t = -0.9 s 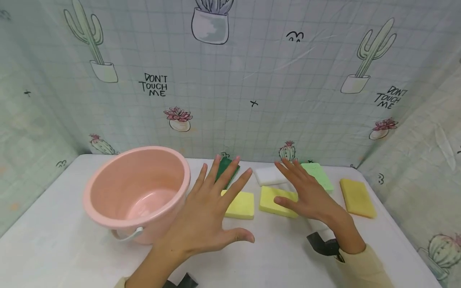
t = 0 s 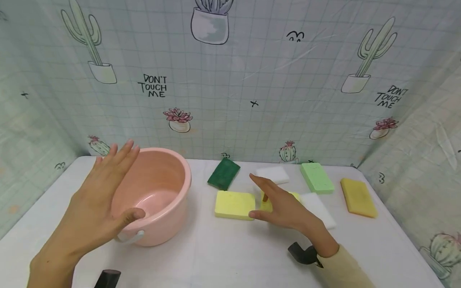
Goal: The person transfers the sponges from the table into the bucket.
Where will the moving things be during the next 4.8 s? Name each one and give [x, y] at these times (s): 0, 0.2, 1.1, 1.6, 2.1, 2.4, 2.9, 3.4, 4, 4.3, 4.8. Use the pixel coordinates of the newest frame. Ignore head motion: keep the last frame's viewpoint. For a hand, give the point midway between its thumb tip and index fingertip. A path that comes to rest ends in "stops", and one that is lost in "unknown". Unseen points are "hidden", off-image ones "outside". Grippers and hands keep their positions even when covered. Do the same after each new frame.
pink plastic bucket: [142, 195] [142, 195] [146, 196] [154, 196] stops
light yellow sponge: [235, 205] [235, 205] [235, 207] [234, 209] [234, 201] [239, 190] [243, 177] [229, 166] [189, 164] [174, 167] [162, 177]
left hand: [140, 182] [124, 179] [100, 169] [110, 174] [112, 178] [116, 179] stops
right hand: [251, 197] [246, 198] [241, 207] [241, 213] [241, 205] [246, 195] [252, 184] [241, 174] [202, 169] [186, 170] [170, 176]

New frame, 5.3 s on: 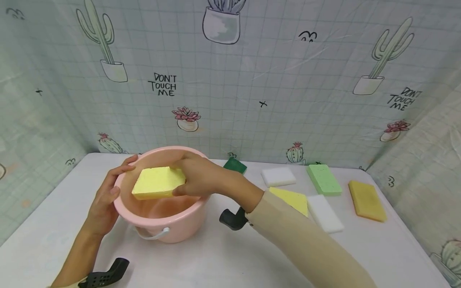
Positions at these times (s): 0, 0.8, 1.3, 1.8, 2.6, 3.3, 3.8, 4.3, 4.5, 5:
light yellow sponge: [159, 182] [162, 184] [168, 208] stops
right hand: [170, 182] [174, 185] [173, 178] [192, 163] [230, 166] [252, 176] [272, 188] [287, 197] [291, 199] [296, 205]

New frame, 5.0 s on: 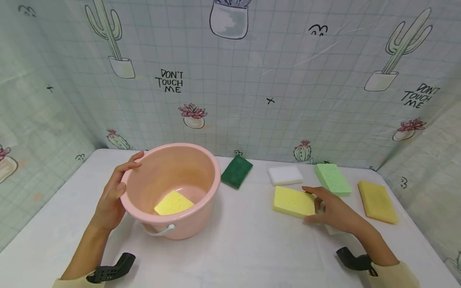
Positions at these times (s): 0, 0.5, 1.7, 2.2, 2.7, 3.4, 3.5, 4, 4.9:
light yellow sponge: [294, 202] [294, 202] [289, 189] [282, 174] [267, 166] [236, 158] [230, 158] [196, 164] [168, 184]
right hand: [303, 205] [304, 206] [302, 192] [294, 179] [280, 170] [251, 161] [243, 160] [210, 161] [181, 174]

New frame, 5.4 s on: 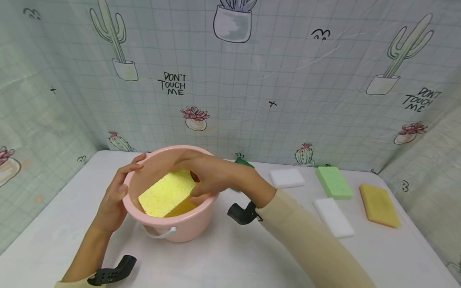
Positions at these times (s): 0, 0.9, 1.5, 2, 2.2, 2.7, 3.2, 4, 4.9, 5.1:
light yellow sponge: [167, 193] [166, 196] [175, 199] stops
right hand: [179, 185] [177, 182] [190, 168] [230, 160] [250, 161] [293, 166] [323, 171] [342, 176] [340, 184] [340, 185]

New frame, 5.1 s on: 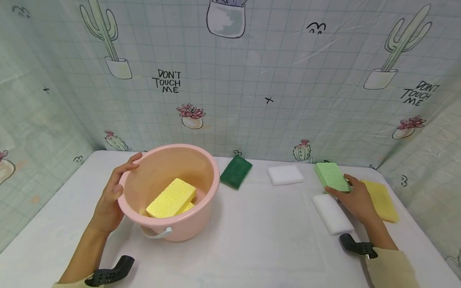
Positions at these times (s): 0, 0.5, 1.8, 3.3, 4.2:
light green sponge: [332, 178] [332, 179] [335, 170] [294, 146] [265, 141]
right hand: [338, 181] [338, 183] [345, 173] [307, 152] [280, 146]

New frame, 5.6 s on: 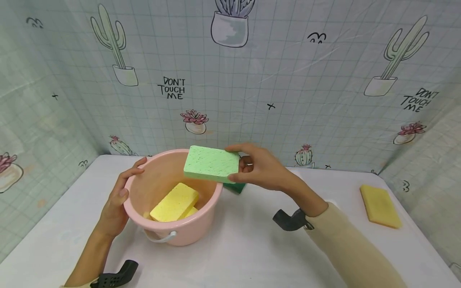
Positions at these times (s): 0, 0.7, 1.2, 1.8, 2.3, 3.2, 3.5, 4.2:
light green sponge: [212, 164] [190, 172] [173, 194] [168, 196] [170, 202] [175, 199] [182, 198] [182, 198]
right hand: [226, 165] [205, 169] [189, 185] [177, 184] [175, 189] [177, 180] [181, 172] [235, 166]

